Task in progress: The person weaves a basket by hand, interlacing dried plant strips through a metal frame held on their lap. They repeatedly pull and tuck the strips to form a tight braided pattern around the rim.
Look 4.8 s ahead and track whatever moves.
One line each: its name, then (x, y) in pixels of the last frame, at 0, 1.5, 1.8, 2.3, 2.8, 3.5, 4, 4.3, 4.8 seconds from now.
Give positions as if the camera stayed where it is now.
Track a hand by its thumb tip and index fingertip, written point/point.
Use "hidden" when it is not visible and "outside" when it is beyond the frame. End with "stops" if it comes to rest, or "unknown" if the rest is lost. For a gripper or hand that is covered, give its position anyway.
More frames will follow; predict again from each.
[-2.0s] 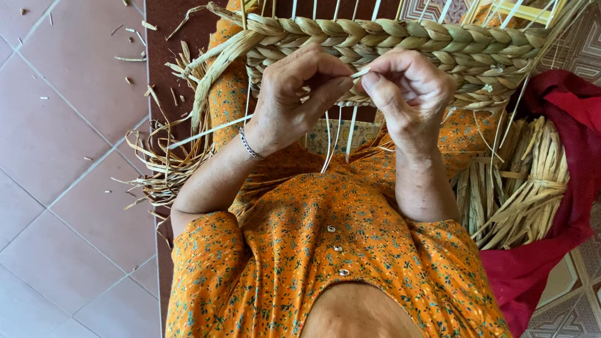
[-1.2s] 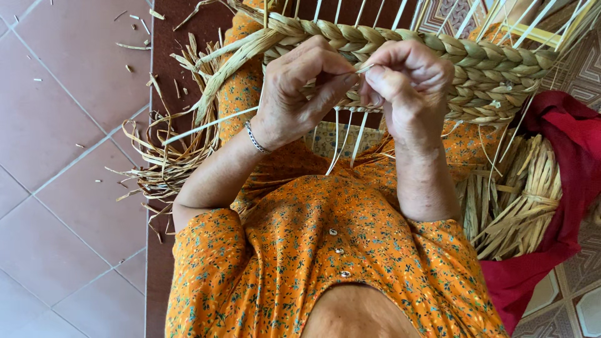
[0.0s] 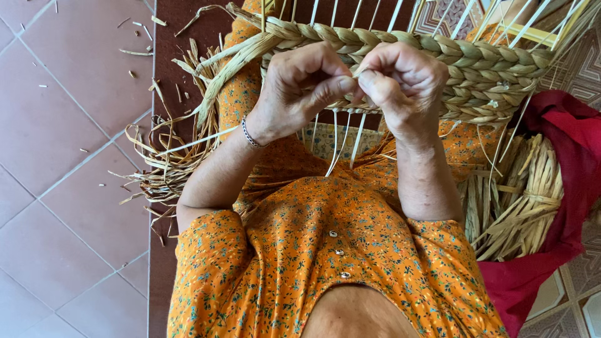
thin pale plant strip: (225, 131) (238, 151) (214, 187) (220, 191) (209, 170) (336, 70) (347, 48) (355, 32) (368, 7)
left hand: (351, 85)/(345, 82) (325, 204)/(320, 201) (326, 284)/(316, 281) (337, 309)/(327, 294) (303, 223)/(313, 213) (323, 94)/(328, 78) outside outside (250, 65)/(257, 57)
right hand: (371, 69)/(366, 75) (400, 258)/(371, 252) (430, 323)/(396, 334) (424, 327)/(390, 319) (477, 85)/(481, 83) (352, 91)/(346, 80) (338, 86)/(331, 89) (315, 101)/(309, 98) outside

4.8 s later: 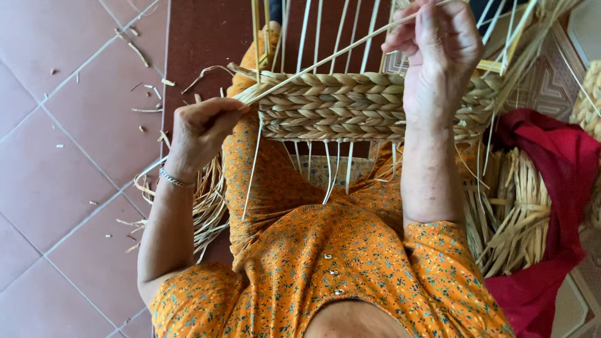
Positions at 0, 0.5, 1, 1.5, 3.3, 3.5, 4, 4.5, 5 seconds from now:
woven basket on metal frame: (380, 94) (380, 94) (380, 94) (380, 94) (351, 97) (354, 97) (350, 98) (360, 99) (366, 95)
thin pale plant strip: (329, 59) (333, 84) (321, 78) (228, 102) hidden hidden (269, 130) (267, 145) (274, 136)
thick dried weaving strands: (246, 96) (246, 96) (246, 96) (246, 96) (246, 96) (210, 81) (247, 62) (262, 56) (254, 56)
left hand: (237, 114)/(243, 106) (317, 93)/(317, 82) (260, 132)/(260, 124) (210, 133)/(214, 128) (282, 105)/(272, 94) (278, 84)/(269, 78) (271, 65)/(255, 56) (275, 72)/(278, 60) (279, 63)/(271, 51)
right hand: (427, 9)/(418, 5) (356, 70)/(357, 68) (414, 16)/(413, 23) unknown

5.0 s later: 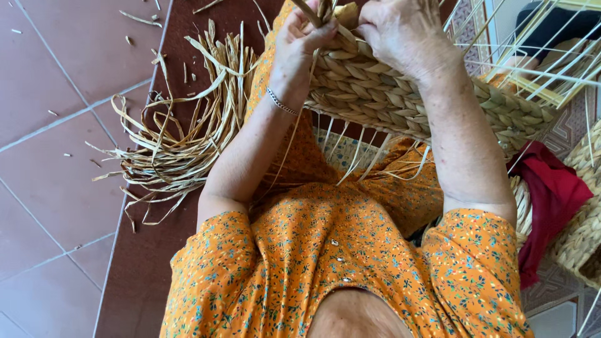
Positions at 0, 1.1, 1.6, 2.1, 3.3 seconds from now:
woven basket on metal frame: (413, 89) (415, 90) (407, 86) (378, 91) (443, 95)
thin pale plant strip: (302, 108) (303, 91) (303, 91) (300, 103) (305, 109)
thick dried weaving strands: (315, 11) (297, 23) (276, 31) (345, 29) (375, 103)
left hand: (332, 27)/(324, 10) (320, 28)/(319, 27) (308, 32)/(311, 32) (317, 34)/(318, 25) (344, 26)/(345, 21)
right hand: (361, 32)/(364, 26) (349, 33)/(364, 16) (339, 27)/(344, 9) (416, 52)/(434, 56) (361, 29)/(359, 32)

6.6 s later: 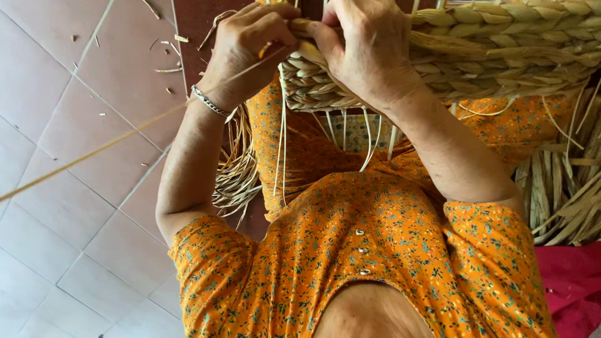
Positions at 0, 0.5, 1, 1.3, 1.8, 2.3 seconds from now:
woven basket on metal frame: (437, 52) (430, 55) (494, 54) (393, 67) (421, 59) (429, 62)
thick dried weaving strands: (310, 42) (312, 52) (341, 39) (344, 19) (373, 32) (387, 44)
right hand: (317, 25)/(333, 28) (318, 34)/(329, 31) (361, 49)/(372, 41) (368, 37)/(378, 26) outside/(396, 7) outside/(398, 1)

